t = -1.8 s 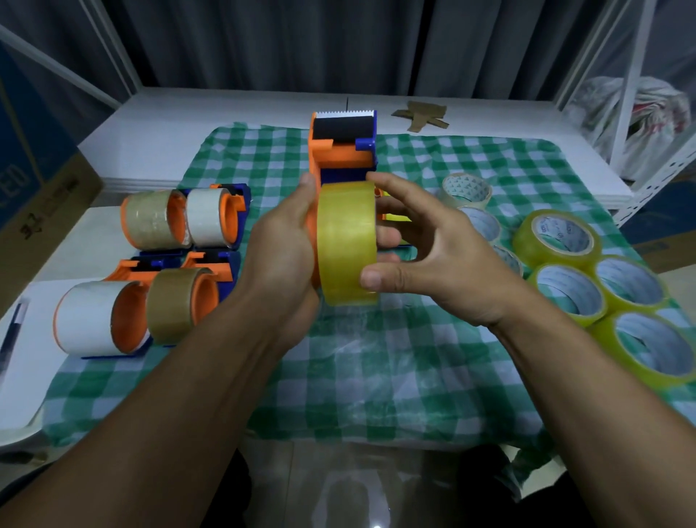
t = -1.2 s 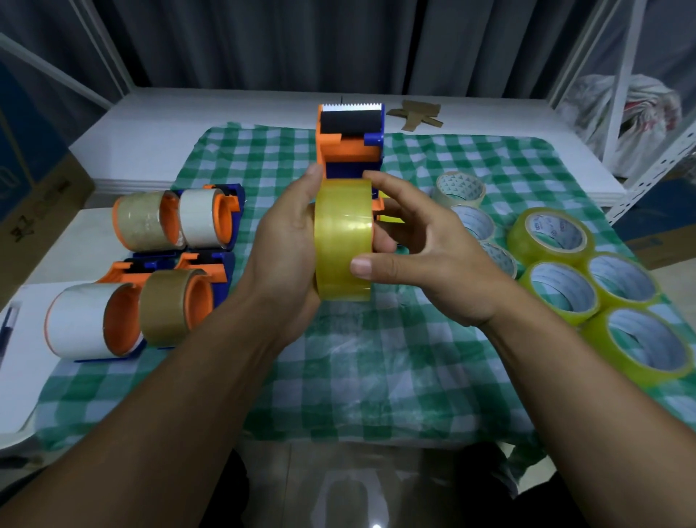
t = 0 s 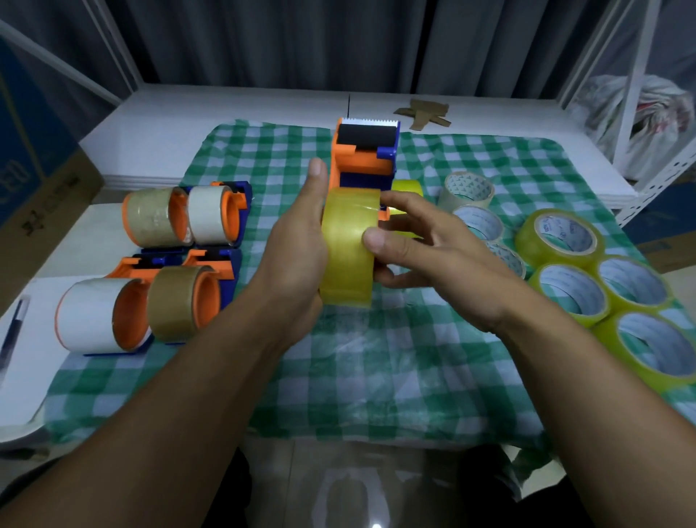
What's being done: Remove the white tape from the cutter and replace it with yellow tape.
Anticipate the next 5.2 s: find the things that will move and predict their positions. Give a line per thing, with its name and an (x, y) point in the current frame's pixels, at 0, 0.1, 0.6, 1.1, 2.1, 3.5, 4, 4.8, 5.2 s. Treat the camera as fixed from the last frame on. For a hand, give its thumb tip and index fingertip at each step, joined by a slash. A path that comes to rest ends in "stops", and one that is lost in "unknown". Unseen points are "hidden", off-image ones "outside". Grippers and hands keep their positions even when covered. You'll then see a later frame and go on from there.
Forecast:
orange and blue tape dispenser: (361, 174) (365, 176) (376, 181) (386, 197) (403, 217) hidden (404, 251) (393, 247) (391, 245)
yellow tape roll: (350, 246) (352, 249) (364, 265) (376, 273) (375, 291) hidden (375, 323) (371, 328) (368, 327)
left hand: (321, 162)/(387, 211) (328, 165)/(391, 227) (351, 174)/(407, 242) (362, 192)/(409, 262) (400, 238)/(407, 283) unknown
right hand: (369, 229)/(374, 195) (379, 210)/(391, 184) (371, 214)/(374, 222) (404, 186)/(410, 203) (428, 166)/(440, 190) (415, 178)/(440, 213) (405, 186)/(421, 209) (395, 188)/(411, 203) (397, 187)/(412, 206)

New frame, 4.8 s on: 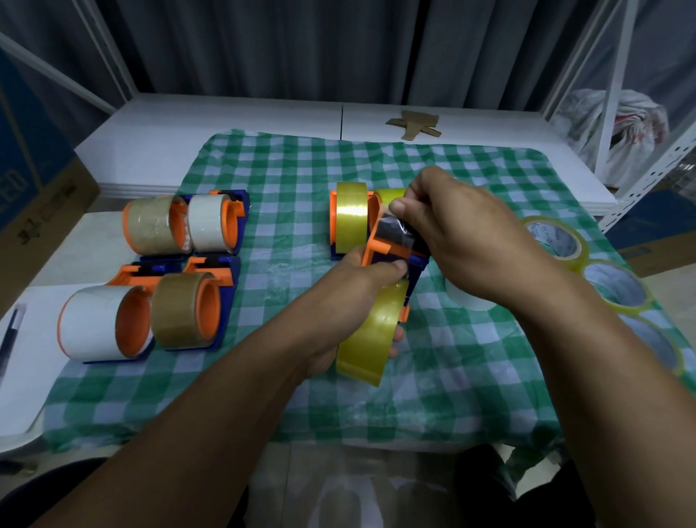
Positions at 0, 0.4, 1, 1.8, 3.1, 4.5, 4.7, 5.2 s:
orange and blue tape dispenser: (391, 253) (389, 251) (393, 258) (377, 255) (387, 255) (393, 271) (390, 271) (382, 268)
yellow tape roll: (371, 331) (368, 330) (361, 327) (361, 321) (366, 321) (373, 331) (371, 329) (374, 319)
left hand: (406, 263)/(406, 255) (404, 255)/(401, 258) (394, 240)/(405, 269) (384, 226)/(390, 254) (363, 261)/(370, 264) (393, 224)/(410, 233) (394, 231)/(408, 240) (376, 233)/(398, 243)
right hand: (393, 198)/(408, 211) (395, 197)/(410, 214) (389, 202)/(415, 228) (394, 229)/(400, 233) (384, 202)/(398, 221) (394, 203)/(409, 215) (393, 210)/(405, 218) (382, 222)/(396, 230)

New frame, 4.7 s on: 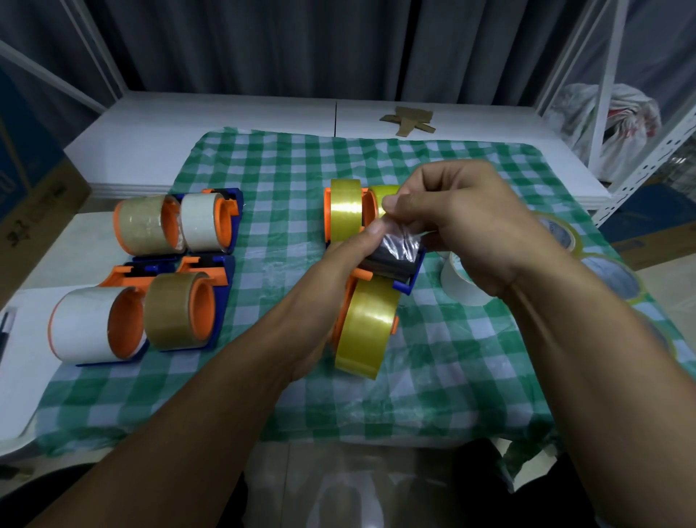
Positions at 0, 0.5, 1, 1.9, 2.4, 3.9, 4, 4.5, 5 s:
orange and blue tape dispenser: (385, 268) (376, 264) (376, 263) (310, 224) (273, 216) (252, 180) (255, 180) (268, 172) (283, 176)
yellow tape roll: (367, 327) (369, 316) (368, 314) (324, 286) (309, 281) (280, 231) (280, 231) (288, 218) (297, 218)
left hand: (388, 227)/(403, 237) (370, 229)/(392, 239) (366, 227)/(392, 231) (304, 173)/(347, 203) (260, 167)/(316, 220) (258, 220)/(275, 214) (258, 220)/(277, 212) (268, 214)/(271, 201) (272, 209)/(286, 204)
right hand: (387, 206)/(399, 214) (375, 219)/(390, 226) (374, 220)/(389, 227) (383, 188)/(384, 206) (348, 199)/(344, 243) (323, 182)/(294, 209) (326, 181)/(299, 210) (379, 158)/(351, 183) (378, 166)/(354, 187)

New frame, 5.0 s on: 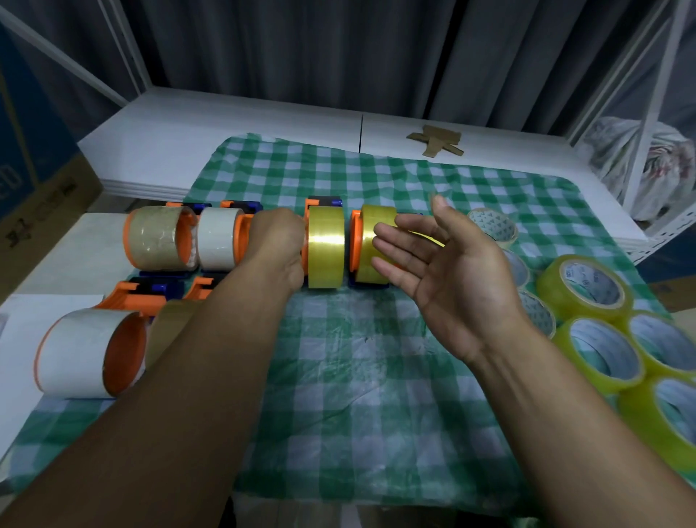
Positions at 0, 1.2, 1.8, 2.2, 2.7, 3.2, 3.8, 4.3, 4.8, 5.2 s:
orange and blue tape dispenser: (322, 207) (309, 243) (318, 239) stops
yellow tape roll: (326, 247) (328, 241) (335, 229) stops
scrap of clear tape: hidden hidden hidden (403, 235) (389, 269) (398, 268) (386, 270) (401, 257) (389, 263) (391, 268)
left hand: (297, 231)/(311, 225) (304, 226)/(318, 217) (294, 168)/(289, 171) (399, 230)/(395, 240) (384, 266)/(392, 269) (365, 273)/(373, 271) (372, 280)/(381, 260) (373, 260)/(385, 258) (371, 270)/(380, 257) (384, 270)/(387, 260)
right hand: (430, 203)/(397, 222) (424, 207)/(394, 225) (420, 205)/(391, 225) (402, 207)/(384, 236) (395, 239)/(394, 242) (403, 278)/(408, 243) (405, 281)/(401, 272) (405, 269)/(408, 257) (403, 264)/(403, 269) (391, 273)/(407, 262)

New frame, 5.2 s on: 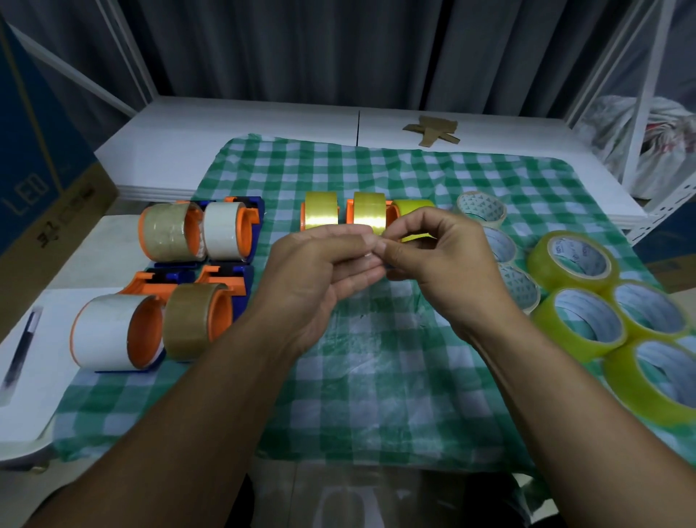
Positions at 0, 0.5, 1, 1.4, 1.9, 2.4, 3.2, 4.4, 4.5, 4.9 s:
scrap of clear tape: (374, 244) (379, 254) (378, 259) (383, 259) (379, 258) (376, 262) (391, 301) hidden hidden hidden
left hand: (367, 245)/(370, 237) (371, 257)/(368, 239) (362, 259)/(369, 253) (374, 261)/(369, 240) (368, 262)/(366, 245) (368, 266)/(367, 256) (385, 302)/(389, 298) outside outside outside
right hand: (374, 248)/(388, 237) (385, 251)/(392, 248) (390, 260)/(390, 251) (392, 258)/(388, 257) (387, 261)/(387, 250) (386, 267)/(385, 256) (391, 308)/(400, 292) outside outside outside

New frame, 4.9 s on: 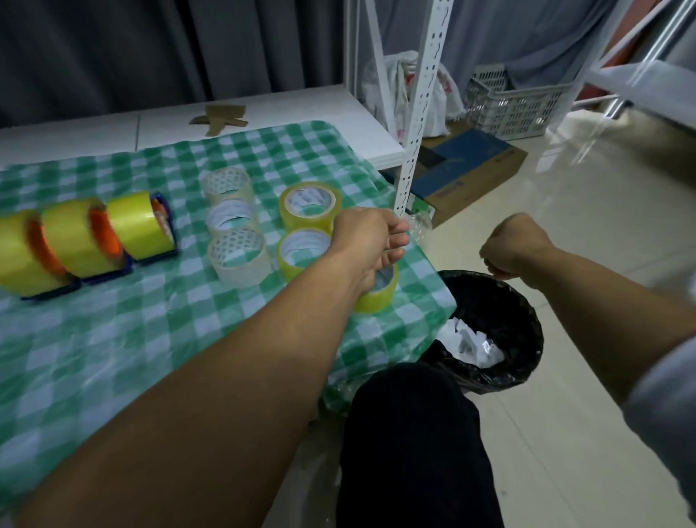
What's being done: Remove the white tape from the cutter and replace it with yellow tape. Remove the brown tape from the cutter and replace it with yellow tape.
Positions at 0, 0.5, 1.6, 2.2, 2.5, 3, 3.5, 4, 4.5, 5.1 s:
tape dispenser with brown tape: outside outside outside outside outside outside outside outside outside (37, 225)
left hand: (392, 223)/(401, 221) (418, 223)/(426, 220) (300, 184)/(307, 182) outside outside outside outside outside outside outside
right hand: (496, 254)/(493, 262) (506, 262)/(512, 263) (375, 212)/(375, 219) (112, 233)/(124, 238) outside outside outside outside outside outside

